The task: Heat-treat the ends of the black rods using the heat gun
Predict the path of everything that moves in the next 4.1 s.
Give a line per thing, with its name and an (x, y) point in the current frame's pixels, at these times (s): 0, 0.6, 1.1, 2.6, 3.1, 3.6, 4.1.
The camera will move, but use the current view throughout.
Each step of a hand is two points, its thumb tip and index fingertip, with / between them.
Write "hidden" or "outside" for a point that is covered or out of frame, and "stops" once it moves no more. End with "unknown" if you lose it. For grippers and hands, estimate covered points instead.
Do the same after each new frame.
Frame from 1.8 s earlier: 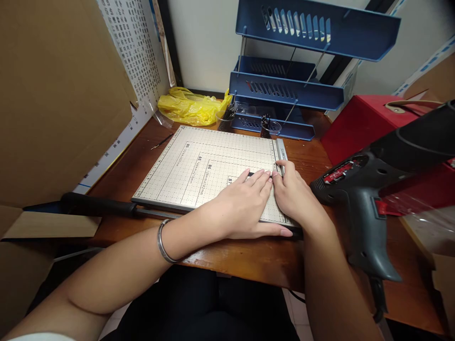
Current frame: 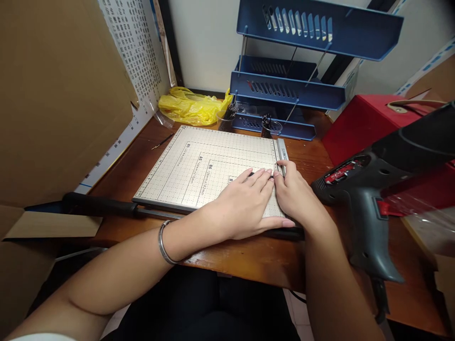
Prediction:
left hand: (297, 228)/(275, 178) (295, 225)/(269, 176) (285, 217)/(258, 172) (280, 214)/(254, 170) (274, 212)/(247, 169) stops

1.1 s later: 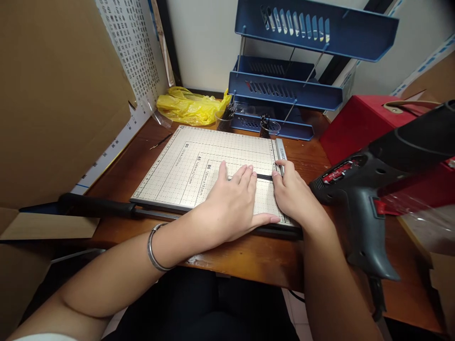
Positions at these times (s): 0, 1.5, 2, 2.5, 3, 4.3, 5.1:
left hand: (283, 217)/(256, 172) (279, 214)/(252, 170) (273, 212)/(246, 169) (275, 214)/(248, 168) (274, 212)/(249, 169) (276, 206)/(247, 169) (275, 207)/(257, 169)

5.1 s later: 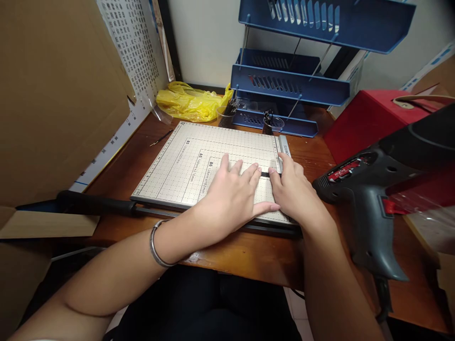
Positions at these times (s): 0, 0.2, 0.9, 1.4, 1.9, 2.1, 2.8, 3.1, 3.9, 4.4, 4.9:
left hand: (279, 206)/(260, 167) (283, 212)/(261, 168) (292, 224)/(268, 170) (294, 225)/(271, 171) (293, 223)/(271, 171) (294, 223)/(272, 172) (296, 226)/(273, 173) (296, 225)/(275, 174) stops
right hand: (271, 170)/(278, 156) (272, 170)/(278, 157) (283, 165)/(287, 151) (286, 165)/(289, 151) (284, 169)/(288, 152) (283, 170)/(287, 151) (282, 169)/(285, 155) (286, 167)/(287, 156) (285, 168)/(286, 155) (283, 170)/(287, 153) (289, 167)/(287, 154)

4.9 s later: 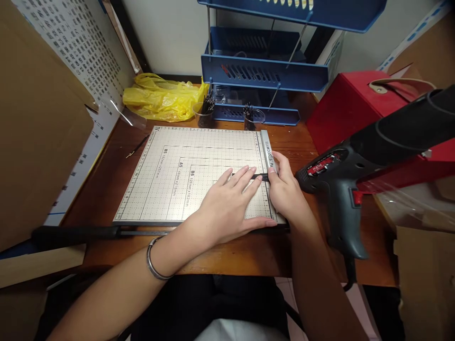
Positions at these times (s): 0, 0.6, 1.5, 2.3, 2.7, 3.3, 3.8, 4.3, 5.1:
right hand: (271, 167)/(269, 152) (260, 177)/(266, 152) (266, 180)/(265, 155) (266, 173)/(266, 154) (265, 169)/(268, 154) (269, 166)/(266, 157) (267, 168)/(266, 156) (264, 167)/(265, 156) (264, 169)/(268, 156)

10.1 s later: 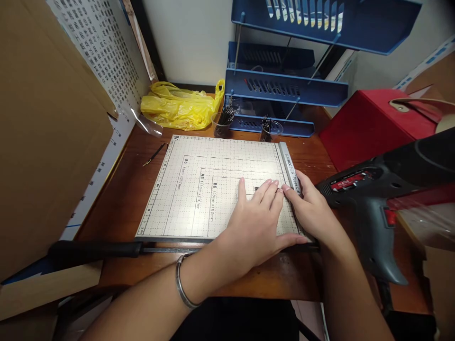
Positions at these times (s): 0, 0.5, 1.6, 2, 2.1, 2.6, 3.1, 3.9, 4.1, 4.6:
left hand: (315, 239)/(284, 189) (317, 238)/(284, 189) (314, 244)/(283, 185) (316, 244)/(282, 186) (316, 245)/(282, 187) (314, 241)/(284, 186) (317, 245)/(273, 185) (303, 241)/(269, 187) (300, 222)/(270, 176) (256, 190)/(253, 194)

